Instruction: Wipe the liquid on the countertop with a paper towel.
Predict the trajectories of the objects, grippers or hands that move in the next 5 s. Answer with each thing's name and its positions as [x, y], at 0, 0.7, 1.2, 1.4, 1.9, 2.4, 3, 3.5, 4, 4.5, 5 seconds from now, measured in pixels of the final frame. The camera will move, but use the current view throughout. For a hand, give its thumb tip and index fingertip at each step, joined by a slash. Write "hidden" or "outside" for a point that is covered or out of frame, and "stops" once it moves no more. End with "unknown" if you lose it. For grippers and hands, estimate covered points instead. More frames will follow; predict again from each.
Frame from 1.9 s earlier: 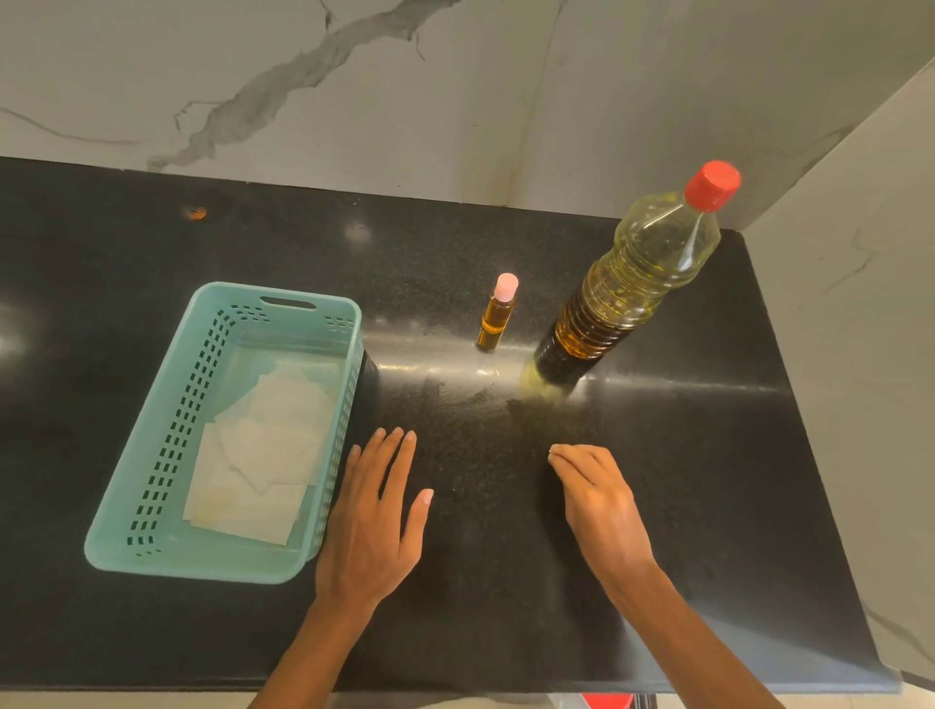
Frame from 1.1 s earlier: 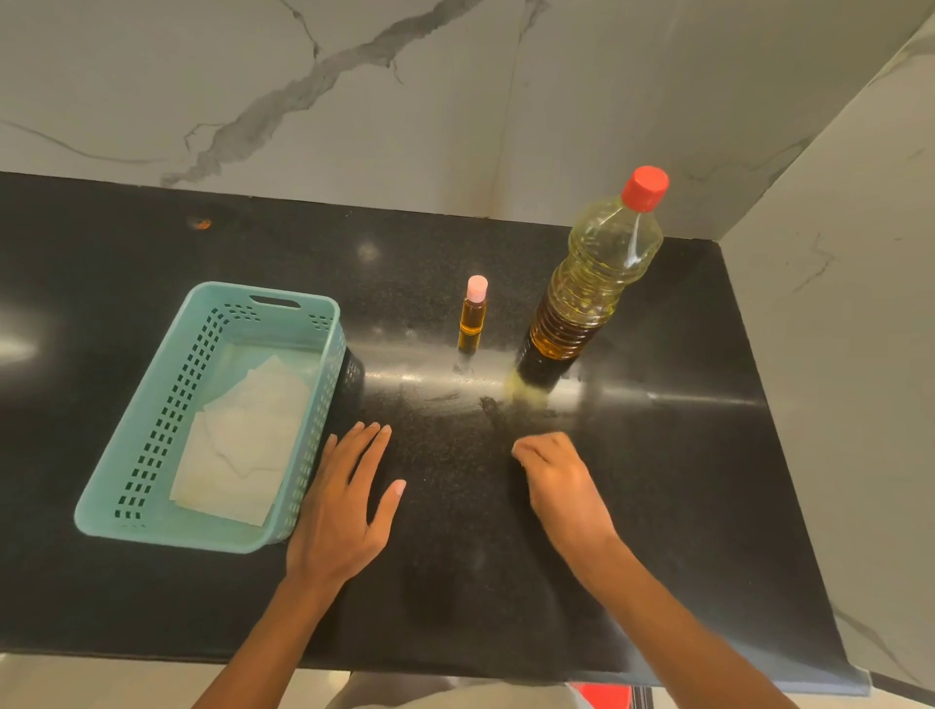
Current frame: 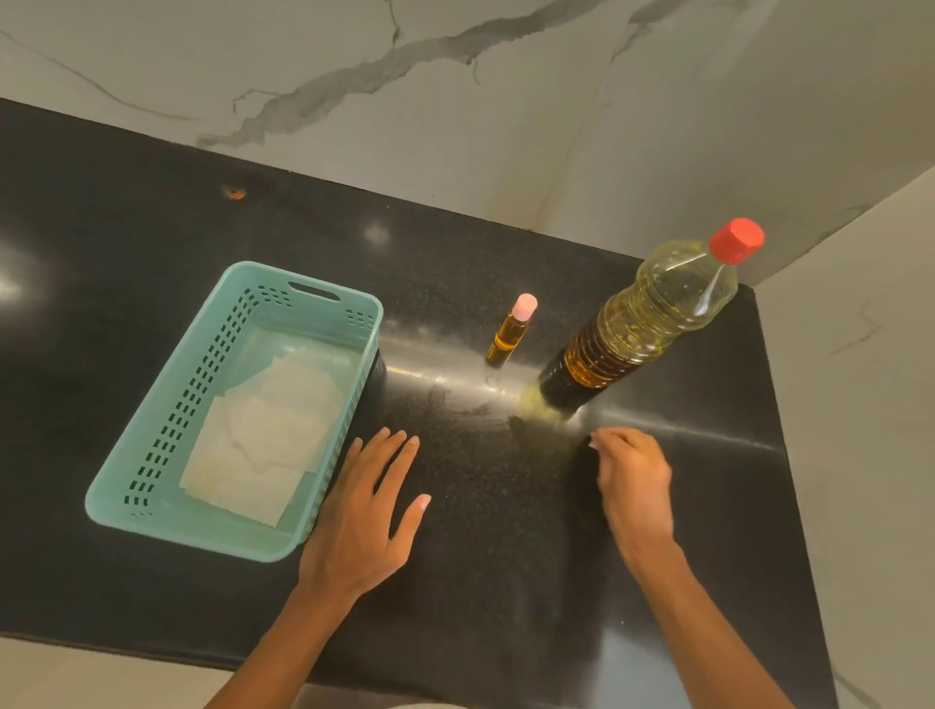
small crumpled paper towel: [593, 443] [564, 494] [615, 457] [577, 409] [507, 433] [495, 467] [501, 422] [511, 387] [457, 376] [548, 396] [644, 417]
left hand: [423, 490]/[409, 440] [431, 499]/[417, 439] [430, 496]/[417, 440] [428, 497]/[416, 441] [423, 488]/[412, 439] [421, 487]/[412, 441] [413, 487]/[401, 431] [407, 488]/[398, 431] [406, 483]/[401, 433] [399, 485]/[400, 432] [408, 488]/[403, 437]
right hand: [602, 463]/[590, 449] [607, 521]/[583, 490] [635, 482]/[619, 467] [596, 438]/[580, 422] [526, 467]/[511, 452] [521, 501]/[502, 471] [525, 446]/[503, 432] [518, 405]/[501, 397] [474, 389]/[461, 385] [467, 444]/[452, 433] [664, 449]/[649, 442]

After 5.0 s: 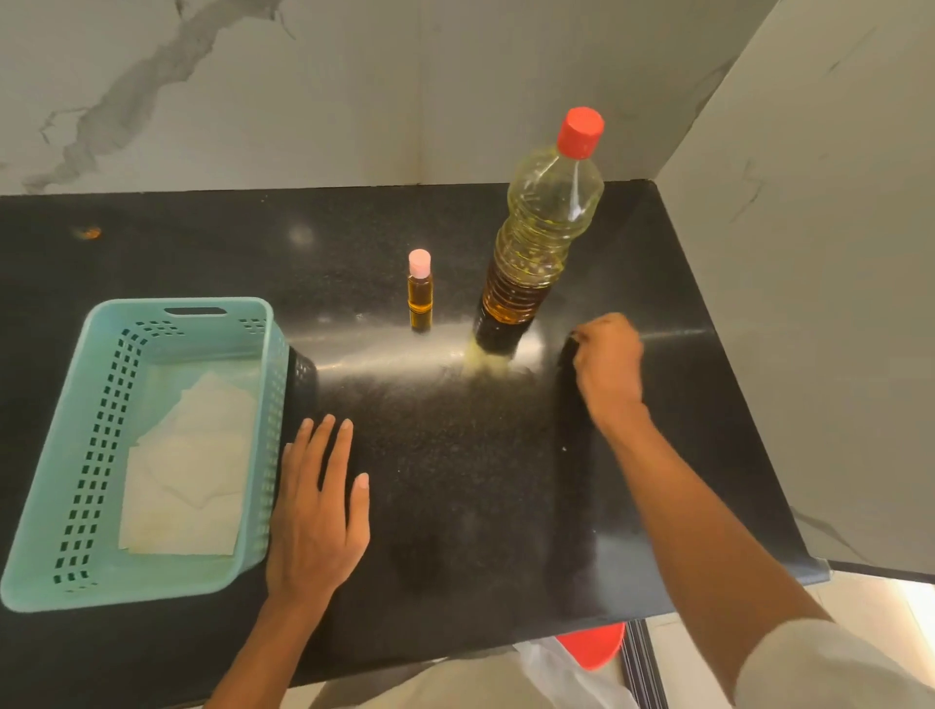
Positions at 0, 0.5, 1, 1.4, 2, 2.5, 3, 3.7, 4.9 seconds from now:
small crumpled paper towel: [573, 338] [610, 336] [587, 353] [592, 383] hidden hidden [359, 445] [456, 504] outside
left hand: [356, 476]/[339, 429] [366, 477]/[341, 426] [370, 477]/[345, 428] [363, 474]/[343, 429] [350, 470]/[330, 426] [334, 476]/[315, 424] [330, 479]/[319, 423] [334, 476]/[328, 426] [608, 644]/[636, 636]
right hand: [598, 361]/[584, 360] [622, 357]/[607, 354] [607, 365]/[594, 363] [610, 398]/[596, 395] [445, 395]/[430, 396] [388, 419]/[373, 415] [378, 462]/[364, 460] [493, 500]/[478, 499] outside/[705, 701]

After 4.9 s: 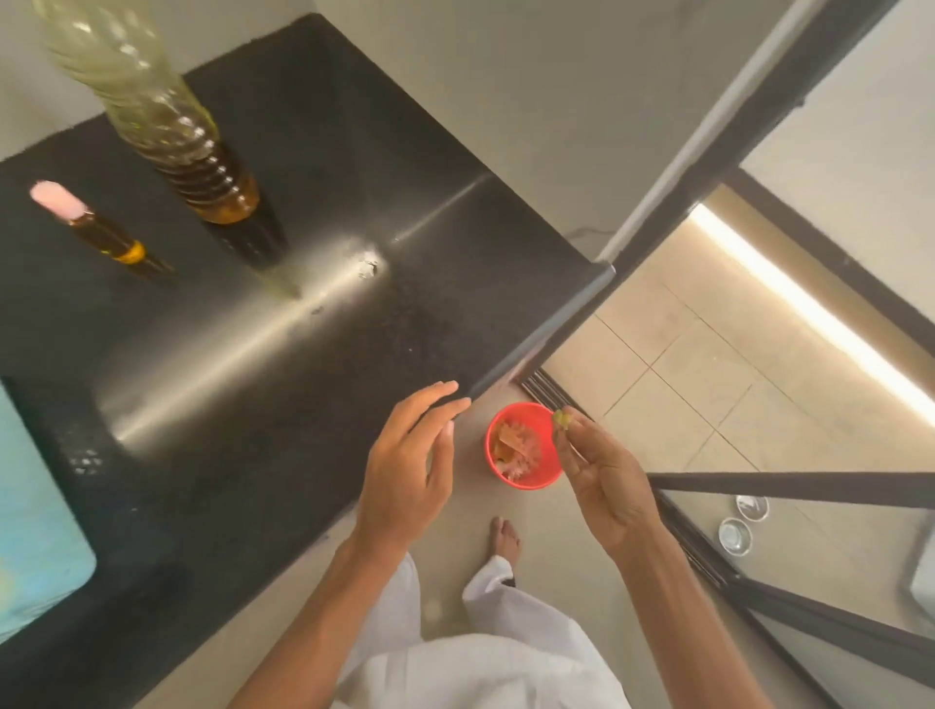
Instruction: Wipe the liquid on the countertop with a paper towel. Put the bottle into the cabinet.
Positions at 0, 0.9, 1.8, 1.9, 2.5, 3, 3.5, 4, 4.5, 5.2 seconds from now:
left hand: [441, 420]/[463, 399] [513, 482]/[520, 467] unknown
right hand: [567, 429]/[561, 415] [550, 480]/[556, 470] unknown

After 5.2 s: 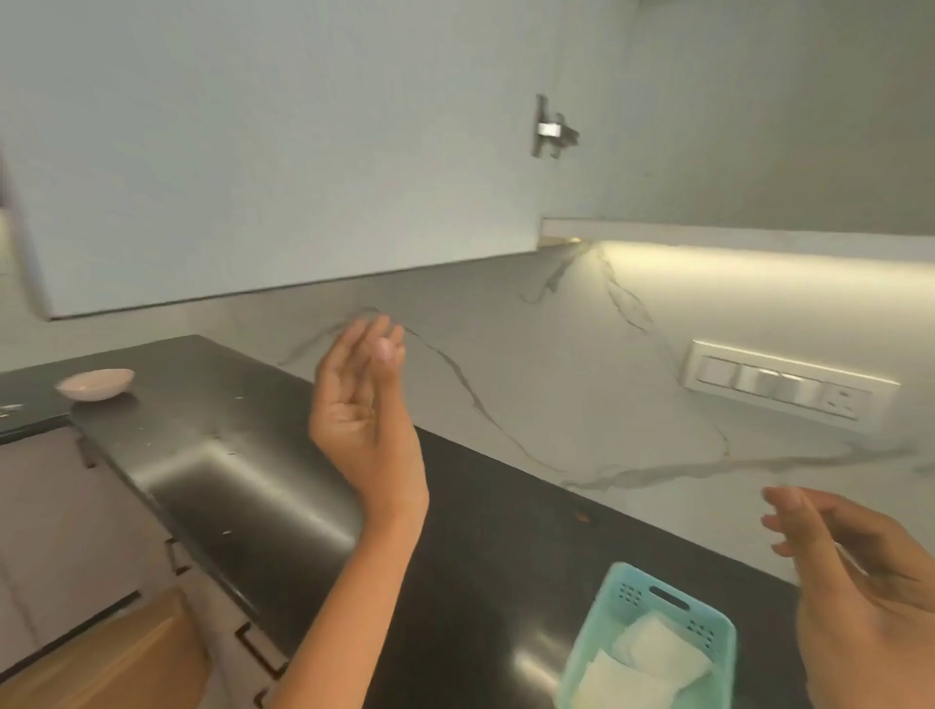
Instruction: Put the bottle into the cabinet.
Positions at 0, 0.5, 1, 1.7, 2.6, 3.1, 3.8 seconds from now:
large oil bottle with red cap: outside outside outside outside [911, 344] [816, 44] [706, 117]
small oil bottle with pink cap: [873, 682] [873, 682] [859, 673] [855, 653] [762, 156] [682, 105] [629, 188]
left hand: [405, 351]/[389, 337] [761, 586]/[765, 576] [882, 697]/[859, 654] [875, 679]/[866, 649] [793, 134]/[781, 128] [717, 91]/[676, 101] [646, 183]/[622, 183]
right hand: [800, 499]/[794, 500] outside outside outside unknown

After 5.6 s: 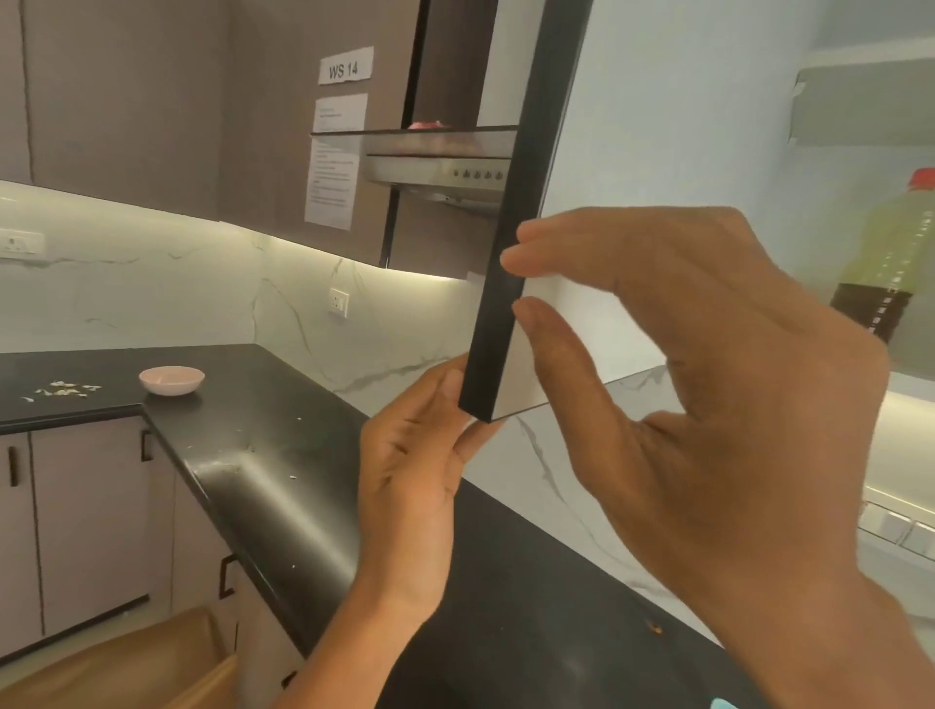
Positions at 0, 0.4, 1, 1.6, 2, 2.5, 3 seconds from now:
ribbed brown cabinet door: hidden [702, 159] outside outside outside [895, 260] [904, 256]

